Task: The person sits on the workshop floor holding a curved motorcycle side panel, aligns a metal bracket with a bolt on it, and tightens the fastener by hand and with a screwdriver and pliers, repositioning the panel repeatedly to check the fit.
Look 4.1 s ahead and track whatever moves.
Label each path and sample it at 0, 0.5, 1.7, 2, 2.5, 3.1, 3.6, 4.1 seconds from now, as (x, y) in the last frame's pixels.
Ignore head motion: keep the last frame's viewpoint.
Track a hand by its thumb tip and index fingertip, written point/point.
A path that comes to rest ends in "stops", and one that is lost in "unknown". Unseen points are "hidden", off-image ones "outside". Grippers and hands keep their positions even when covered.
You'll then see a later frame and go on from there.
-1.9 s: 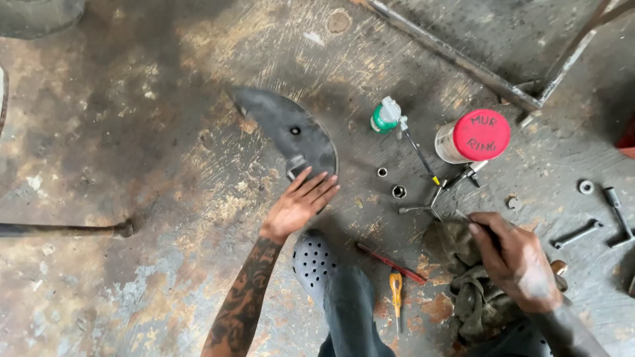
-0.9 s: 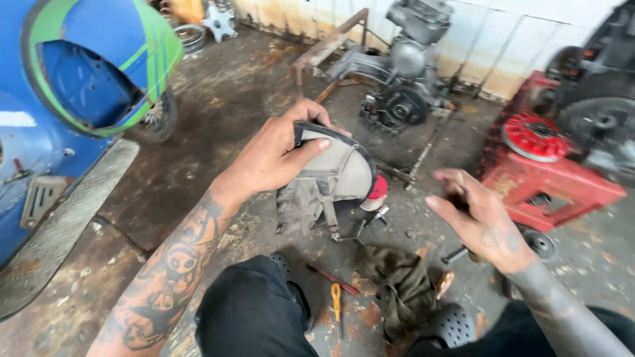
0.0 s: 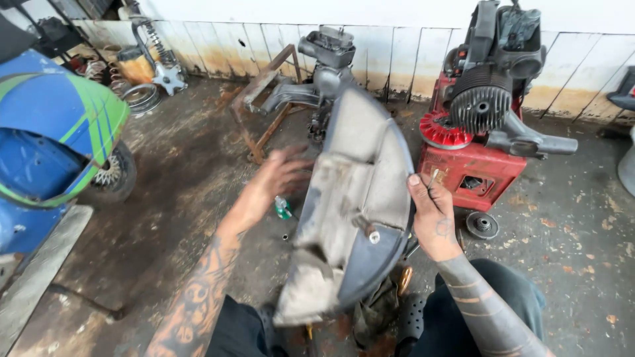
curved grey motorcycle side panel: (349, 203) (311, 186) (299, 178) (295, 178) (273, 164) (232, 161) (261, 163) (294, 166)
screwdriver with black and yellow handle: (413, 238) (385, 213) (461, 254) (483, 261) (544, 282) (451, 216) (463, 155) (425, 205)
left hand: (281, 157)/(302, 145) (342, 249)/(340, 234) (260, 214)/(266, 193) (256, 214)/(262, 194) (264, 217)/(262, 191) (283, 212)/(273, 200) (301, 213)/(290, 190) (316, 213)/(313, 200)
right hand: (412, 175)/(406, 190) (397, 180)/(395, 174) (501, 174)/(478, 194) (516, 174)/(497, 195) (589, 232)/(582, 235) (453, 229)/(451, 217) (459, 161)/(458, 149) (433, 163)/(428, 163)

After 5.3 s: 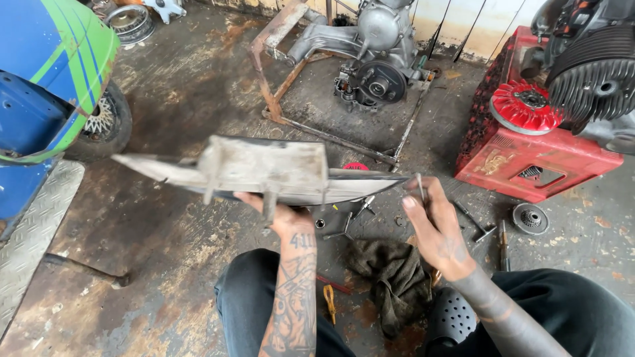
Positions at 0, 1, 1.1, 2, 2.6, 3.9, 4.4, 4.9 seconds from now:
curved grey motorcycle side panel: (266, 174) (256, 180) (258, 181) (266, 194) (265, 190) (378, 223) (394, 227) (366, 211)
screwdriver with black and yellow handle: (425, 198) (379, 219) (378, 221) (359, 219) (417, 220) (513, 204) (496, 205) (470, 187)
left hand: (243, 196)/(262, 178) (212, 194)/(228, 182) (215, 196)/(230, 182) (230, 224)/(233, 197) (244, 213)/(260, 186) (353, 212)/(353, 191) (389, 212)/(387, 207) (358, 202)/(355, 195)
right hand: (410, 197)/(402, 189) (382, 225)/(374, 215) (381, 226)/(373, 216) (363, 226)/(359, 224) (414, 198)/(405, 181) (494, 167)/(488, 179) (484, 167)/(474, 167) (474, 195)/(469, 190)

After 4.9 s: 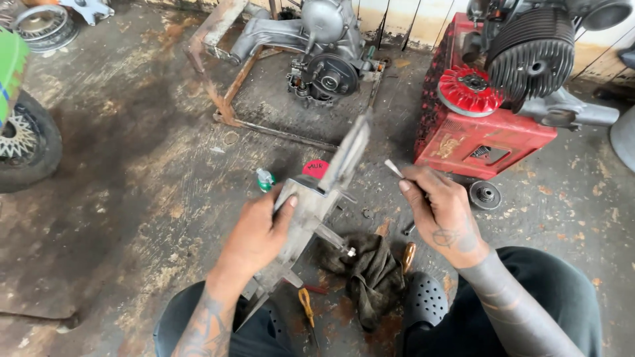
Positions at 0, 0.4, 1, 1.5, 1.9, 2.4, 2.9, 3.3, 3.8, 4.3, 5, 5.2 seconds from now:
screwdriver with black and yellow handle: (402, 176) (479, 218) (477, 223) (470, 227) (471, 235) (472, 223) (478, 223) (467, 229) (465, 223) (472, 217) (454, 226) (453, 229)
left hand: (296, 203)/(296, 195) (300, 207)/(303, 204) (301, 209)/(305, 204) (296, 208)/(299, 205) (291, 211)/(291, 203) (295, 215)/(297, 207) (295, 214)/(296, 203) (295, 216)/(296, 205) (291, 215)/(293, 202) (287, 217)/(287, 203) stops
right hand: (406, 183)/(401, 178) (405, 185)/(384, 173) (401, 188)/(383, 175) (398, 192)/(376, 184) (397, 191)/(382, 171) (397, 186)/(379, 164) (394, 185)/(381, 166) (382, 193)/(375, 177) (378, 198)/(364, 176) (382, 184)/(368, 167) (369, 206)/(355, 185) (369, 200)/(353, 183)

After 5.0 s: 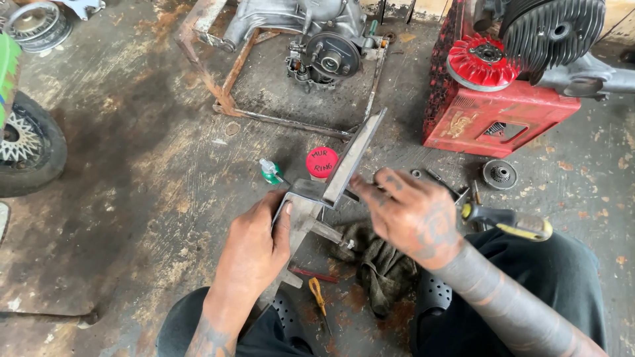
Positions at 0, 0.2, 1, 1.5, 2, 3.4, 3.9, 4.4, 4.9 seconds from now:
screwdriver with black and yellow handle: (468, 212) (468, 215) (465, 215) (466, 210) (470, 213) (480, 209) (481, 206) (479, 205) (473, 211)
left hand: (287, 211)/(288, 197) (287, 211)/(287, 195) (278, 213)/(281, 199) stops

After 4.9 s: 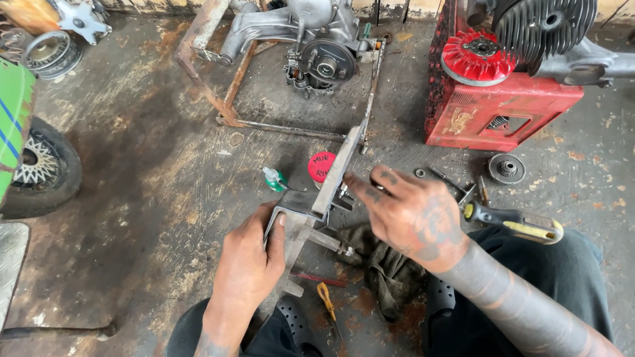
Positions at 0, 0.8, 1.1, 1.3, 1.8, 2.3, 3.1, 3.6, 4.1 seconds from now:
screwdriver with black and yellow handle: (470, 211) (472, 212) (469, 220) (464, 217) (472, 209) (481, 203) (488, 200) (486, 203) (492, 205)
right hand: (373, 201)/(351, 178) (376, 204)/(352, 182) (373, 209)/(351, 188) (371, 200)/(349, 176) (377, 194)/(356, 171) (383, 196)/(357, 167) (383, 190)/(359, 163) (384, 193)/(360, 166) (392, 189)/(367, 165)

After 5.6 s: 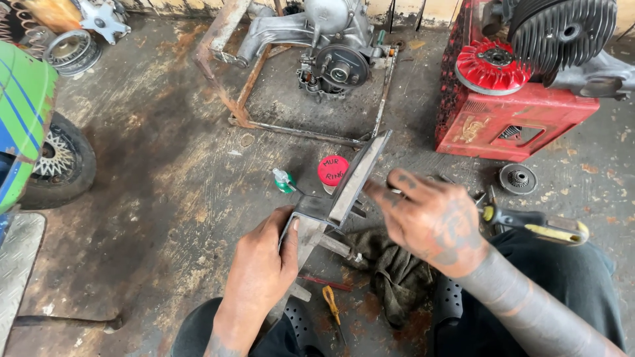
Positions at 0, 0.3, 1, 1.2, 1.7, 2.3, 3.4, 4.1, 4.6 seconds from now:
screwdriver with black and yellow handle: (490, 214) (491, 215) (500, 213) (500, 212) (487, 210) (479, 214) (504, 207) (499, 207) (509, 201)
right hand: (391, 197)/(373, 176) (389, 205)/(369, 182) (397, 203)/(374, 180) (398, 202)/(374, 178) (392, 199)/(369, 179) (392, 201)/(368, 179) (400, 185)/(382, 164) (400, 187)/(381, 160) (407, 178)/(387, 156)

